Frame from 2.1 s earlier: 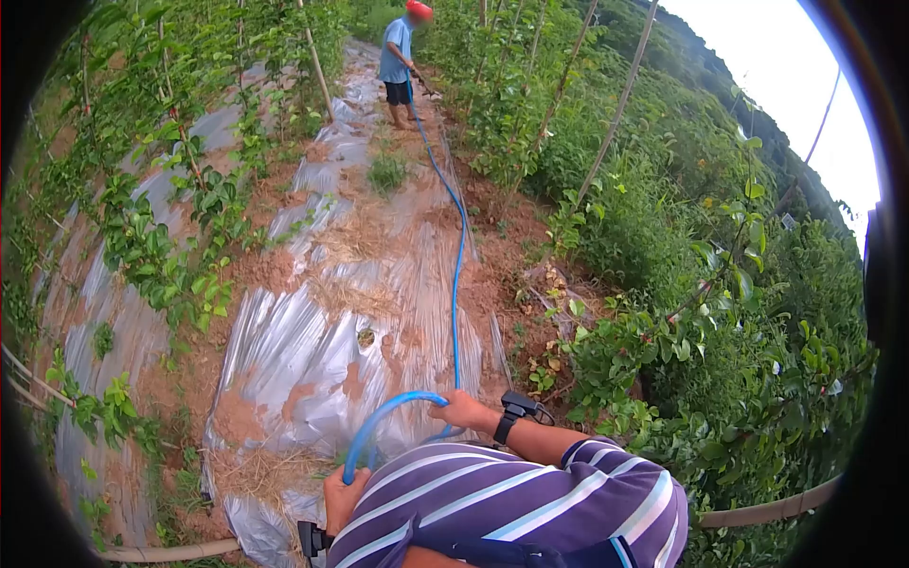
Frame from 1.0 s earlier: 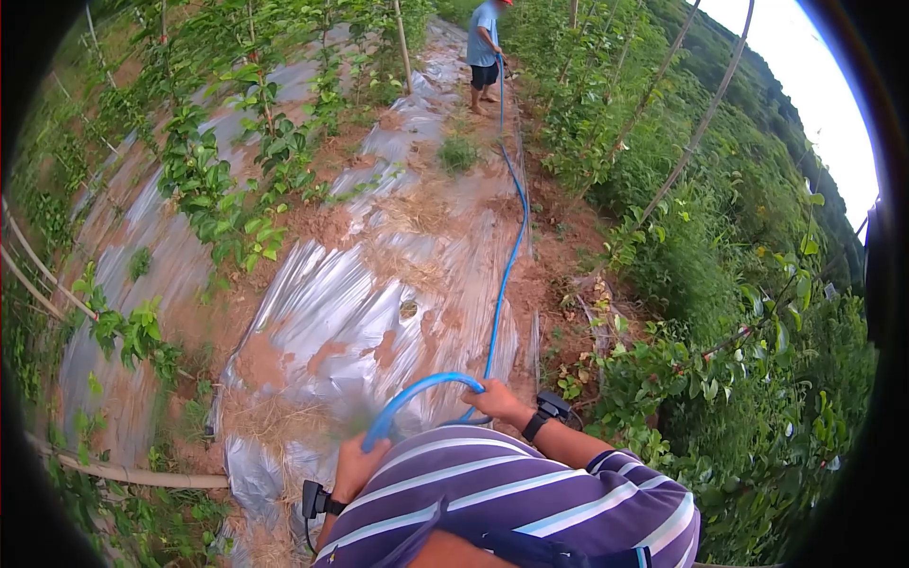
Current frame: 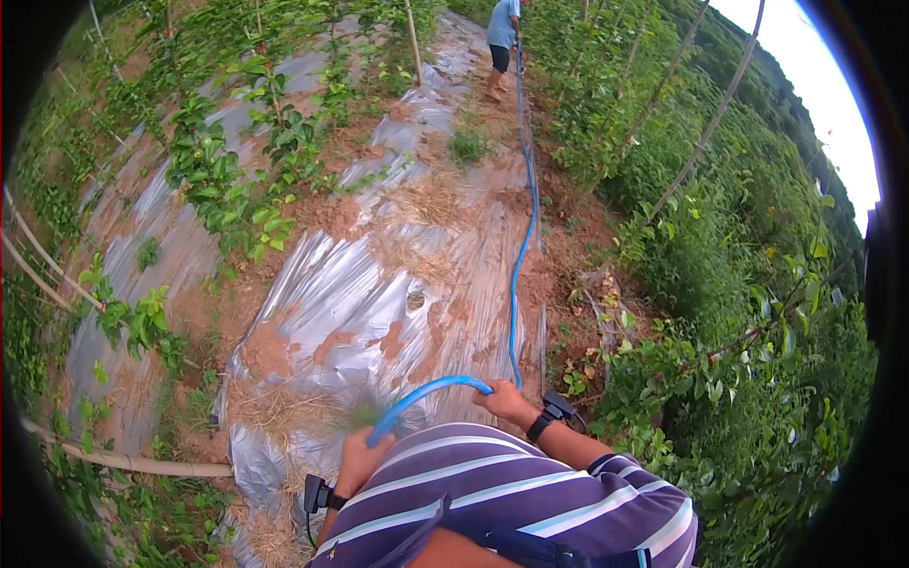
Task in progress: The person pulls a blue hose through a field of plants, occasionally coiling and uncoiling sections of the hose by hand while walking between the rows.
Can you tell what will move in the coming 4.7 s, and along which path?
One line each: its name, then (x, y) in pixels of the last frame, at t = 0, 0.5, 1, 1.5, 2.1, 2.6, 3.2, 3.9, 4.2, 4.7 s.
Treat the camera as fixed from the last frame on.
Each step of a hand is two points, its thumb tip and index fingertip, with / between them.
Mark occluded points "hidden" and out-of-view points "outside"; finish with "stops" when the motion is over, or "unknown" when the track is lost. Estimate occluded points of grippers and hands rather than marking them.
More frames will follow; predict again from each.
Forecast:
blue hose: (426, 389) (427, 393) (426, 395) (414, 410) (429, 359) (439, 401) (327, 298) (382, 420) (393, 422) (401, 419)
left hand: (390, 437)/(386, 442) (394, 434)/(387, 440) (392, 434)/(385, 442) (397, 435)/(384, 437) (387, 440)/(380, 444) (394, 435)/(382, 441) (356, 453)/(350, 461) (362, 450)/(356, 453) (375, 447)/(367, 447) (384, 443)/(375, 444)
right hand: (473, 398)/(480, 397) (474, 391)/(480, 388) (473, 390)/(479, 386) (445, 403)/(443, 396) (479, 325)/(483, 313) (498, 383)/(501, 381) (323, 406)/(314, 398) (413, 403)/(412, 396) (425, 416)/(426, 411) (433, 415)/(431, 408)

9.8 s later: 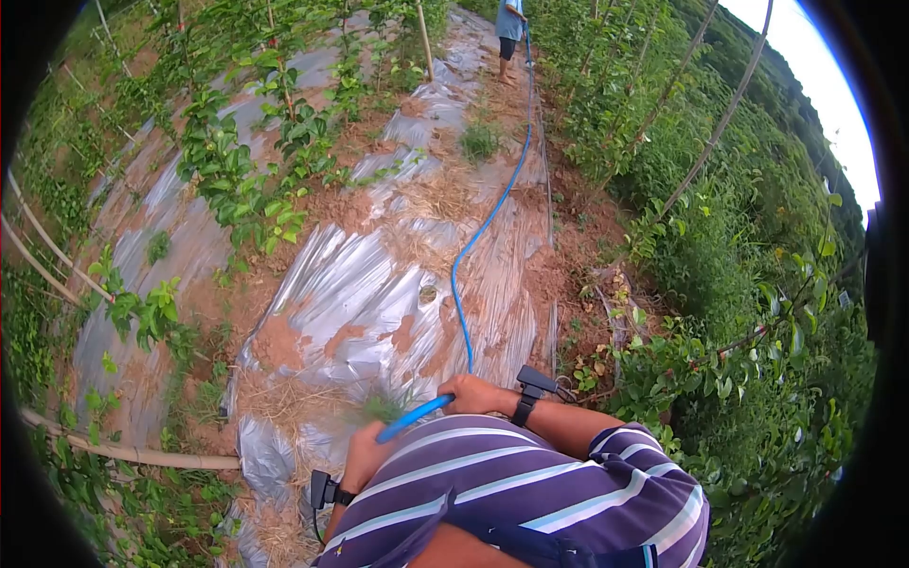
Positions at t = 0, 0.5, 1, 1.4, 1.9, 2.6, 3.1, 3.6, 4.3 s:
blue hose: (416, 413) (416, 413) (415, 413) (417, 414) (423, 415) (461, 384) (482, 322) (529, 141) (481, 147)
left hand: (397, 437)/(389, 440) (396, 437)/(390, 438) (397, 437)/(390, 439) (398, 437)/(389, 440) (406, 438)/(396, 440) (441, 405)/(430, 408) (460, 348)/(449, 358) (472, 214)/(463, 225) (488, 144)/(484, 149)
right hand: (447, 409)/(448, 403) (446, 408)/(445, 402) (446, 409)/(444, 402) (447, 410)/(445, 403) (452, 409)/(450, 402) (513, 366)/(518, 361) (532, 291)/(536, 293) (538, 77)/(541, 71) (505, 157)/(509, 162)

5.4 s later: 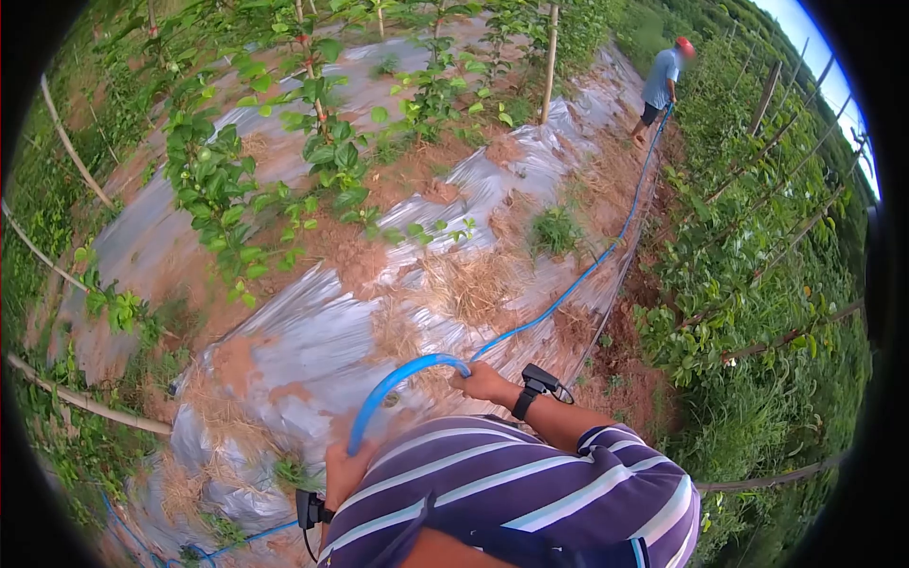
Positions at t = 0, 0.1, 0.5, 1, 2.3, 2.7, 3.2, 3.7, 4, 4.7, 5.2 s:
right hand: (451, 381)/(458, 386) (447, 383)/(455, 390) (444, 400)/(452, 406) (445, 399)/(449, 404) (456, 404)/(462, 410) (458, 405)/(466, 410) (458, 404)/(464, 409) (458, 405)/(465, 410) (458, 404)/(466, 410) (455, 405)/(462, 409) (452, 405)/(458, 408)

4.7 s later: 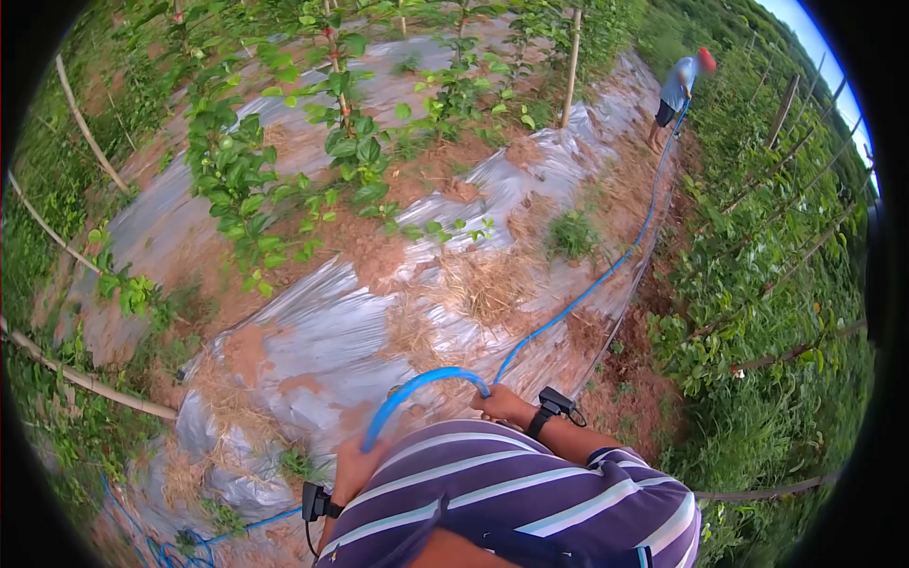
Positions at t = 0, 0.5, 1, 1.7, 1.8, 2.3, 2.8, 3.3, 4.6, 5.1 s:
blue hose: (423, 378) (418, 375) (414, 375) (415, 378) (414, 380) (420, 375) (423, 376) (410, 409) (425, 377) (402, 414)
left hand: (386, 443)/(381, 447) (381, 439)/(377, 445) (379, 438)/(375, 447) (378, 440)/(376, 445) (379, 440)/(376, 441) (384, 441)/(380, 444) (386, 439)/(381, 449) (387, 443)/(379, 444) (397, 425)/(387, 427) (386, 456)/(375, 446)
right hand: (471, 401)/(477, 406) (468, 401)/(473, 405) (464, 399)/(471, 405) (466, 402)/(473, 407) (466, 399)/(473, 406) (469, 400)/(475, 407) (471, 401)/(477, 406) (443, 398)/(447, 396) (484, 349)/(487, 349) (451, 399)/(453, 394)

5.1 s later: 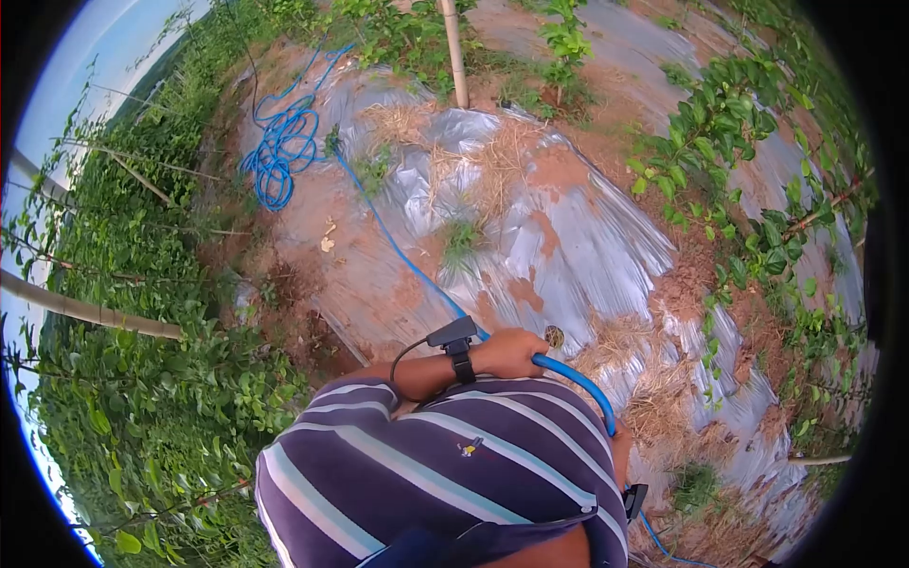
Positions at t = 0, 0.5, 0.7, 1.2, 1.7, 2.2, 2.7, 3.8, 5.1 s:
blue hose: (582, 381) (569, 363) (635, 376) (662, 444) (610, 389) (600, 397) (597, 407) (629, 413) (635, 393)
left hand: (542, 373)/(549, 359) (535, 354)/(533, 343) (616, 374)/(607, 362) (607, 418)/(605, 409) (572, 391)/(557, 377) (576, 387)/(571, 371) (573, 382)/(570, 371) (584, 404)/(579, 389) (594, 393)/(583, 381)
right hand: (595, 425)/(599, 425) (590, 414)/(592, 413) (627, 401)/(628, 398) (670, 487)/(668, 488) (614, 424)/(611, 430) (606, 428)/(609, 432) (593, 441)/(595, 442) (657, 445)/(661, 445) (628, 444)/(627, 444)

